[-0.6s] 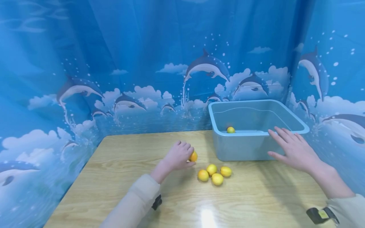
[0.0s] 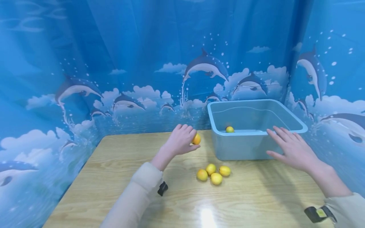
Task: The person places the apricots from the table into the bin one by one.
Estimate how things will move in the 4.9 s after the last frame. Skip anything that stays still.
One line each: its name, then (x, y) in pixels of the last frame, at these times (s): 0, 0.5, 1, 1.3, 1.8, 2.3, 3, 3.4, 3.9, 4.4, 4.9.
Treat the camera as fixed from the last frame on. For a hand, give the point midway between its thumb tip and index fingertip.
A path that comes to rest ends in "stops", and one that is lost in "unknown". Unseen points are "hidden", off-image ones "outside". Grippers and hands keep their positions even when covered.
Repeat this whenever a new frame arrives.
orange apricot: (196, 139) (204, 129) (216, 120) (222, 118) (229, 120) hidden hidden hidden hidden hidden hidden
left hand: (196, 142) (204, 131) (217, 123) (222, 121) (229, 123) (230, 122) (210, 139) (203, 151) (201, 170) (200, 177) (200, 179)

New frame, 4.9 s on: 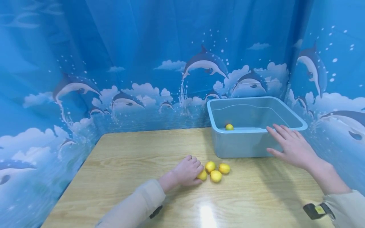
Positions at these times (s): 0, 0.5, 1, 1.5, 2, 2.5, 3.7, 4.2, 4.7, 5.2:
yellow apricot: (201, 174) (202, 170) (201, 158) (201, 143) (208, 127) (218, 118) hidden hidden hidden hidden
left hand: (199, 177) (201, 172) (200, 161) (200, 145) (207, 129) (217, 120) (229, 122) (224, 128) (214, 141) (207, 155)

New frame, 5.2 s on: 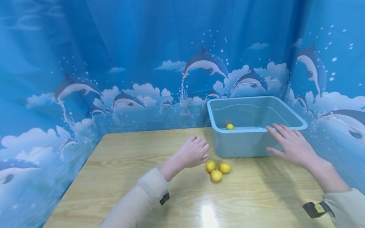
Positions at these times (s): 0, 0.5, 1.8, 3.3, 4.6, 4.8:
yellow apricot: (210, 166) (210, 166) (211, 166) (213, 133) (227, 119) (228, 118)
left hand: (207, 154) (207, 164) (210, 167) (212, 135) (225, 121) (226, 121)

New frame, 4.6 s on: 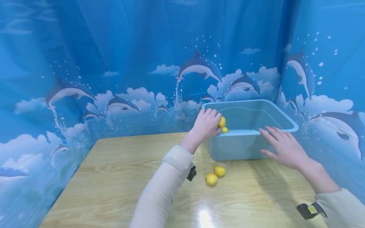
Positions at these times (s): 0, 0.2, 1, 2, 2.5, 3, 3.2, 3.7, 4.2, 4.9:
yellow apricot: (212, 179) (212, 179) (212, 179) (212, 179) (212, 179) (212, 180) (211, 180) (212, 171) (210, 154) (210, 135)
left hand: (219, 124) (220, 123) (211, 133) (209, 174) (210, 180) (211, 182) (211, 181) (213, 173) (210, 156) (210, 137)

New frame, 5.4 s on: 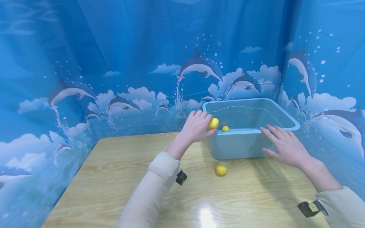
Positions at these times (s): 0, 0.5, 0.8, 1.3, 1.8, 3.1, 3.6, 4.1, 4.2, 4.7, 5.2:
yellow apricot: (213, 124) (218, 120) (220, 121) hidden hidden hidden hidden hidden hidden hidden hidden
yellow apricot: (221, 170) (221, 170) (221, 170) (221, 170) (221, 170) (221, 170) (220, 171) (219, 171) (219, 170) (217, 156) (215, 141)
left hand: (213, 125) (218, 122) (220, 122) (223, 122) (216, 132) (220, 172) (219, 173) (220, 173) (219, 172) (216, 158) (214, 143)

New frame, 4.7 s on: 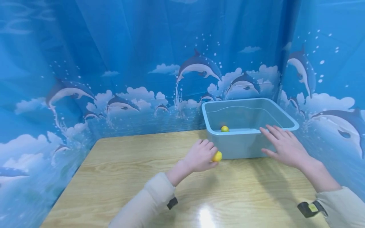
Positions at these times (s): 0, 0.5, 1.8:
yellow apricot: (217, 156) (215, 141) (220, 122)
left hand: (215, 158) (214, 143) (219, 123)

